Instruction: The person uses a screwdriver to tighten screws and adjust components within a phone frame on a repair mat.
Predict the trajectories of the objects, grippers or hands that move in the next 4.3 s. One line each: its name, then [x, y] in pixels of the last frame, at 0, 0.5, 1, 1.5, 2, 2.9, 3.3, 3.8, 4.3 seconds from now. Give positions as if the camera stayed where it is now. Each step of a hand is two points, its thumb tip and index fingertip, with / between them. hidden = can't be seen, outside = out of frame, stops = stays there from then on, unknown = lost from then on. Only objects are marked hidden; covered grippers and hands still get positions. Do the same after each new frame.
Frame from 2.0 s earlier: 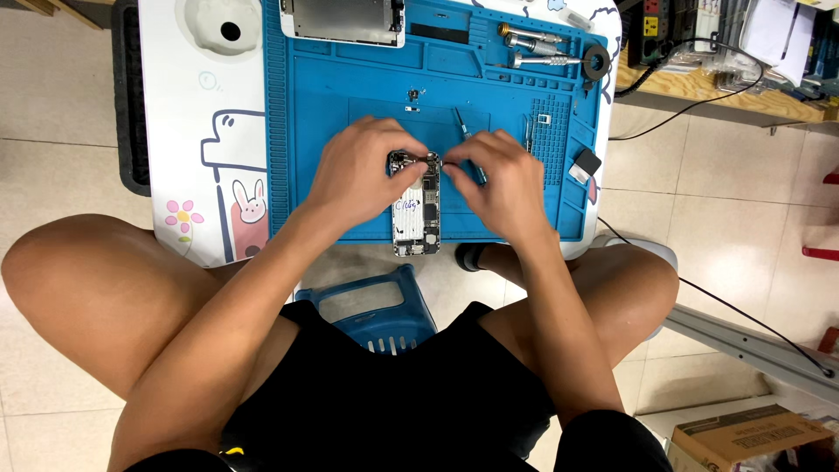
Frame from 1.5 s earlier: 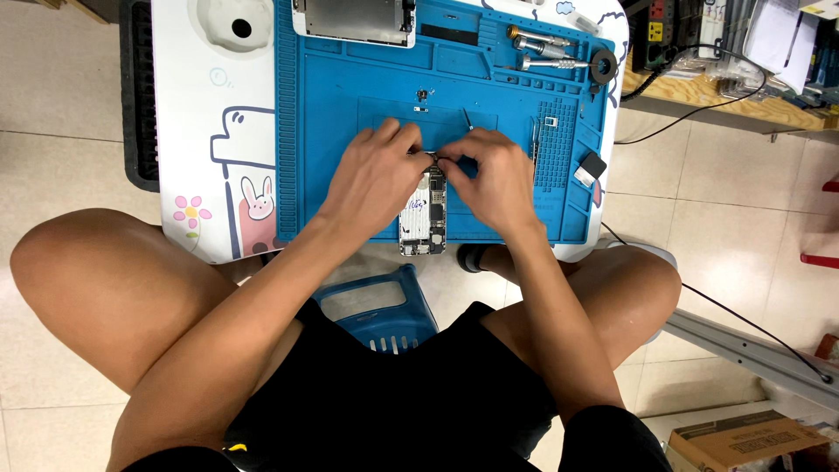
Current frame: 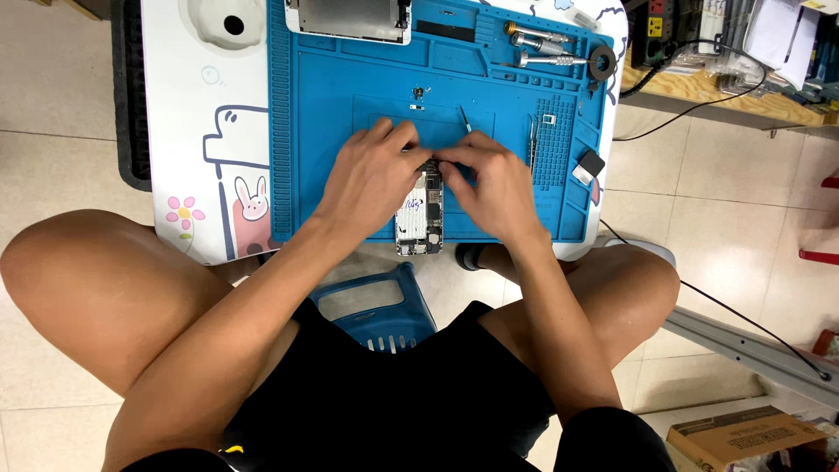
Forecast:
opened phone frame: [419, 203] [421, 203] [423, 199] [426, 191] [422, 196] [428, 242] [421, 265] [413, 260] [406, 248]
light blue precision screwdriver: [472, 136] [472, 136] [472, 136] [472, 136] [472, 136] [463, 143] [442, 140] [424, 144] [459, 136]
left hand: [420, 168]/[422, 160] [419, 164]/[419, 153] [422, 143]/[422, 147] [451, 152]/[456, 136] [451, 151]/[458, 143] [454, 205]/[455, 194] [460, 238]/[458, 227] [444, 225]/[442, 214] [432, 212]/[439, 203]
right hand: [443, 161]/[434, 157] [455, 177]/[455, 177] [453, 165]/[447, 168] [460, 164]/[452, 169] [459, 169]/[451, 172] [482, 154]/[481, 147] [458, 143]/[466, 138] [441, 145]/[445, 138] [482, 124]/[480, 119]

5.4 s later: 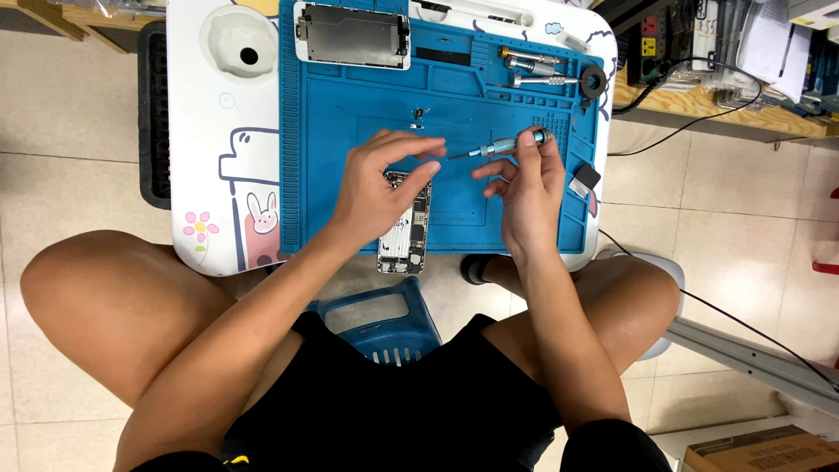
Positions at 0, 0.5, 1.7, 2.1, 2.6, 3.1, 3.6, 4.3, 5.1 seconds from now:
opened phone frame: [404, 223] [403, 222] [404, 221] [402, 223] [402, 223] [403, 224] [404, 223] [403, 221] [410, 204]
light blue precision screwdriver: [498, 147] [498, 148] [509, 145] [476, 168] [459, 172] [457, 172] [455, 174] [445, 167] [461, 155]
left hand: [437, 160]/[449, 146] [442, 162]/[449, 157] [438, 165]/[445, 141] [420, 186]/[423, 176] [422, 175]/[423, 175] [423, 175]/[422, 175] [421, 175]/[422, 174] [419, 172]/[418, 170] [419, 157]/[421, 155]
right hand: [530, 138]/[520, 141] [524, 141]/[513, 144] [539, 139]/[527, 139] [483, 162]/[484, 160] [459, 170]/[463, 165] [459, 169]/[463, 165] [453, 172]/[459, 168] [426, 151]/[453, 166] [449, 144]/[456, 145]

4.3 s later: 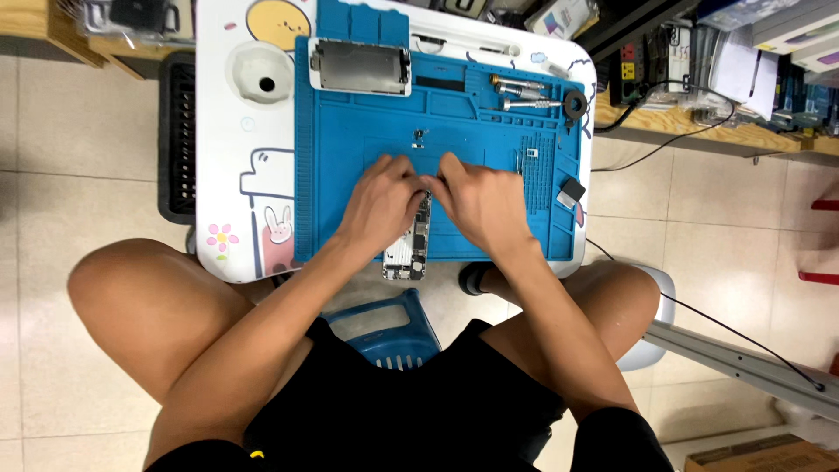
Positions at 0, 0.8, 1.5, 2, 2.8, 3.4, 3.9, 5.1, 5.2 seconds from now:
opened phone frame: [408, 236] [415, 223] stops
light blue precision screwdriver: [446, 186] [457, 174] [450, 179] [451, 169] [457, 174] [456, 176] [451, 174] [445, 176] [444, 177]
left hand: [422, 192]/[421, 190] [422, 178]/[424, 177] [430, 174]/[424, 180] [426, 176]/[428, 177] stops
right hand: [429, 173]/[453, 186] [449, 167]/[455, 167] [435, 175]/[450, 179] [444, 160]/[456, 168] [453, 181]/[447, 164] [454, 181]/[452, 176] [448, 180]/[456, 174] [464, 172]/[464, 180] [462, 173]/[463, 184]

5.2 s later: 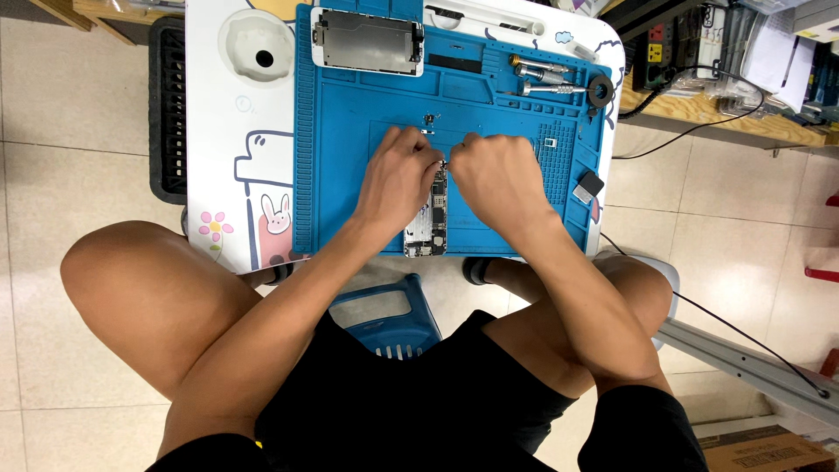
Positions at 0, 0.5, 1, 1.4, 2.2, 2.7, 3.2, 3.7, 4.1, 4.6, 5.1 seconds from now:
light blue precision screwdriver: [456, 163] [457, 163] [524, 137] [512, 131] [533, 129] [535, 133] [529, 157] [496, 183] [495, 182] [497, 181] [496, 171]
left hand: [435, 163]/[440, 160] [435, 164]/[439, 161] [454, 188]/[450, 171] [453, 195]/[452, 171] [371, 153]/[370, 152] [369, 150]/[367, 151] [419, 132]/[432, 139] [427, 143]/[437, 145] [429, 146]/[439, 148] [434, 148]/[443, 152] [437, 144]/[443, 146]
right hand: [475, 159]/[476, 171] [468, 165]/[481, 176] [511, 132]/[513, 126] [505, 128]/[500, 119] [530, 124]/[524, 113] [530, 128]/[525, 119] [527, 161]/[531, 151] [478, 177]/[483, 168] [481, 177]/[482, 169] [483, 174]/[480, 167] [493, 171]/[498, 162]

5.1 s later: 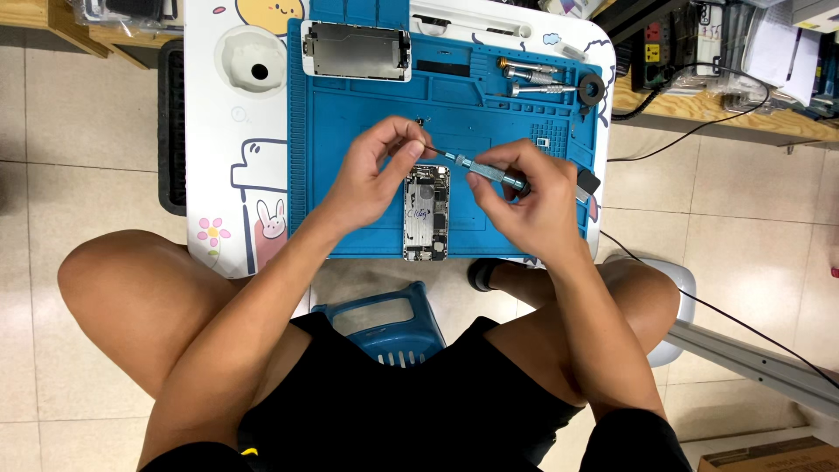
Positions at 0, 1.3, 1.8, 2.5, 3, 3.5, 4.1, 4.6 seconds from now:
light blue precision screwdriver: [478, 168] [468, 153] [463, 155] [458, 157] [462, 158] stops
left hand: [421, 145]/[428, 146] [439, 179]/[429, 166] [440, 175]/[430, 167] [440, 173]/[429, 166] [449, 168]/[440, 166] [449, 167]/[450, 158] [453, 168]/[456, 166] [431, 190]/[428, 157]
right hand: [477, 168]/[480, 158] [461, 151]/[461, 148] [453, 155]/[453, 152] [448, 160]/[449, 156] [436, 148]/[466, 160] [464, 156]/[459, 147] [461, 160]/[464, 157] [454, 165]/[461, 148]

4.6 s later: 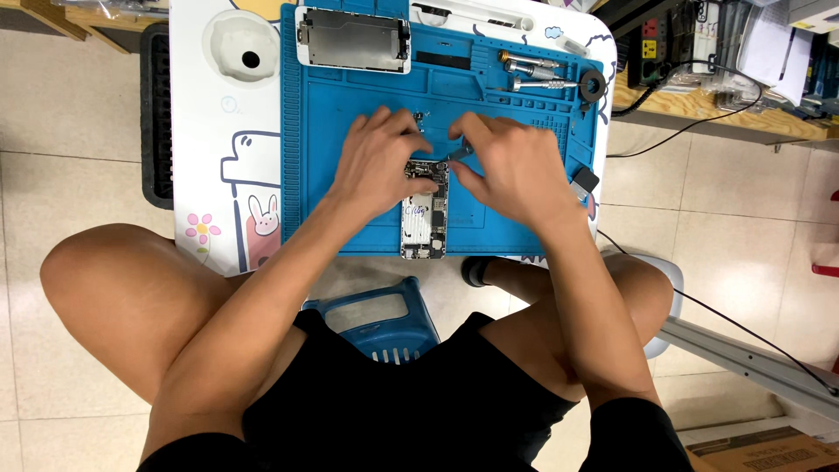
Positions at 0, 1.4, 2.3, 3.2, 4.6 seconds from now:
light blue precision screwdriver: [468, 151] [460, 158] [455, 160] [452, 157] [509, 174]
left hand: [430, 185]/[427, 152] [431, 185]/[428, 160] [431, 186]/[430, 161] [434, 187]/[428, 161] [434, 186]/[434, 169]
right hand: [455, 161]/[463, 143] [460, 164]/[457, 155] [459, 167]/[474, 166] [472, 160]/[476, 170] [510, 174]/[512, 168]

